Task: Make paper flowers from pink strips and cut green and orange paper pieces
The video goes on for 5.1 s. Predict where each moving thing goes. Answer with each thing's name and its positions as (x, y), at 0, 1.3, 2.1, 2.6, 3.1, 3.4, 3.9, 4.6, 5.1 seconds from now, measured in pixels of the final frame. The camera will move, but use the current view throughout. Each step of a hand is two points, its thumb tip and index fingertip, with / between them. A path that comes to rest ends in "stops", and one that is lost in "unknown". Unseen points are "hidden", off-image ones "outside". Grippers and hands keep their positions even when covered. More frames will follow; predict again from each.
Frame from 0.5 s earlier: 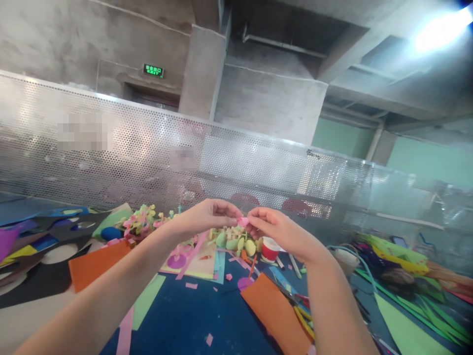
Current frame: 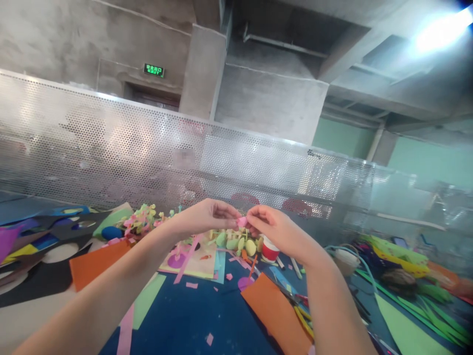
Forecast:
left hand: (242, 226)/(246, 223) (239, 235)/(240, 231) (239, 227)/(238, 224) (236, 222)/(240, 223) (241, 222)/(238, 227) (241, 222)/(239, 225) (241, 219)/(240, 224) stops

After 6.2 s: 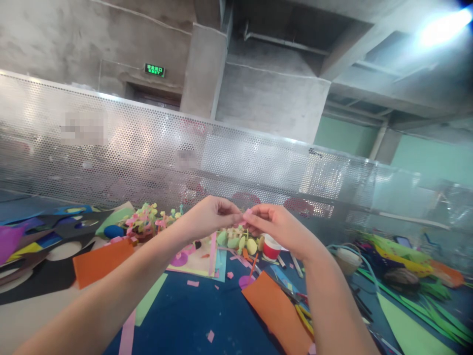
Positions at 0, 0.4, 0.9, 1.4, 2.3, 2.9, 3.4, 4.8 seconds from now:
long pink paper strip: (245, 216) (247, 215) (246, 215) (235, 224) (201, 292) (177, 334) (178, 339) (180, 344)
scissors with yellow and red handles: (302, 310) (302, 310) (302, 310) (302, 310) (302, 310) (315, 321) hidden (324, 324)
left hand: (245, 219)/(242, 225) (246, 220)/(244, 227) (246, 222)/(246, 225) (244, 216)/(243, 222) (244, 267)/(239, 278) (233, 304)/(228, 311) (231, 285)/(228, 299) (233, 285)/(232, 288)
right hand: (244, 215)/(244, 223) (247, 220)/(250, 227) (246, 221)/(248, 226) (247, 216)/(246, 213) (294, 285)/(290, 284) (320, 320)/(327, 318) unknown

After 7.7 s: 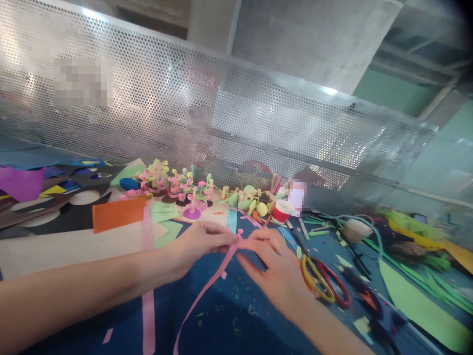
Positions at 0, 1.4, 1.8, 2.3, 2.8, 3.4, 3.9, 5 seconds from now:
long pink paper strip: (215, 276) (252, 276) (260, 274) (258, 278) (260, 278) (261, 284) (255, 269) (248, 254)
left hand: (240, 238)/(240, 244) (244, 246)/(246, 248) (244, 248)/(243, 251) (242, 253)/(243, 253) (240, 248)/(240, 253) (235, 259)/(237, 264) (236, 253)/(235, 260) (235, 253)/(235, 259)
right hand: (245, 255)/(240, 247) (250, 244)/(247, 241) (243, 244)/(244, 247) (242, 248)/(242, 248) (242, 244)/(240, 248) (235, 252)/(238, 264) (240, 253)/(237, 250) (242, 251)/(238, 259)

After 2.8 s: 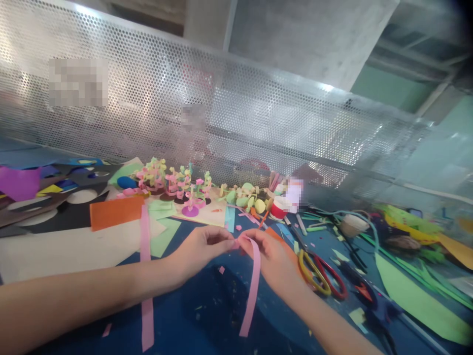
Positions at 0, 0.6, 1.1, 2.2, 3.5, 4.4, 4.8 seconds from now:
long pink paper strip: (256, 271) (258, 277) (252, 263) (245, 249) (235, 256) (234, 270) (234, 270)
left hand: (237, 242)/(237, 248) (233, 253)/(234, 258) (233, 248)/(232, 255) (233, 248)/(233, 254) (233, 252)/(234, 259) (232, 246)/(232, 254) (232, 247)/(232, 253)
right hand: (239, 239)/(237, 242) (232, 247)/(236, 258) (238, 247)/(235, 245) (239, 246)/(236, 253) (238, 246)/(237, 252) (239, 253)/(236, 253) (238, 254)/(236, 253)

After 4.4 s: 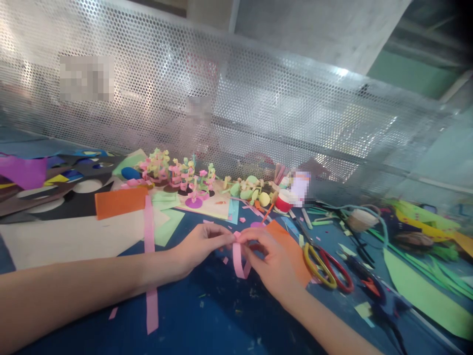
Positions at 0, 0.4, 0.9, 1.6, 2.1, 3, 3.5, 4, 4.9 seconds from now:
long pink paper strip: (238, 260) (238, 261) (236, 266) (230, 262) (240, 259) (246, 255) (247, 256) (269, 247) (273, 257)
left hand: (236, 236)/(236, 245) (235, 238)/(235, 244) (236, 240)/(237, 245) (235, 237)/(235, 247) (235, 237)/(237, 246) (236, 239)/(236, 247) (238, 245)/(238, 248) (237, 240)/(236, 245) (239, 246)/(239, 250)
right hand: (243, 244)/(239, 243) (242, 245)/(240, 244) (248, 233)/(243, 235) (242, 246)/(238, 238) (241, 244)/(240, 244) (239, 243)/(243, 242) (241, 240)/(241, 239) stops

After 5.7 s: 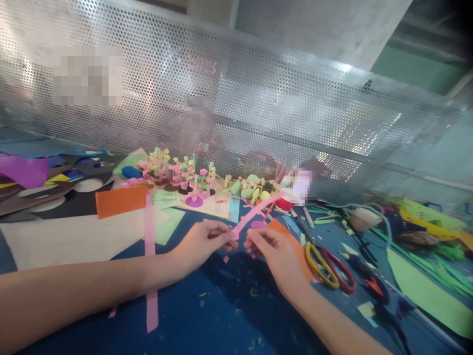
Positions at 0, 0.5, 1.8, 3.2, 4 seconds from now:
long pink paper strip: (251, 214) (239, 229) (236, 246) (234, 226) (244, 222)
left hand: (236, 235)/(235, 240) (237, 241)/(239, 246) (239, 240)/(236, 256) (238, 243)/(238, 250) (240, 247)/(239, 250)
right hand: (249, 231)/(247, 238) (243, 240)/(240, 240) stops

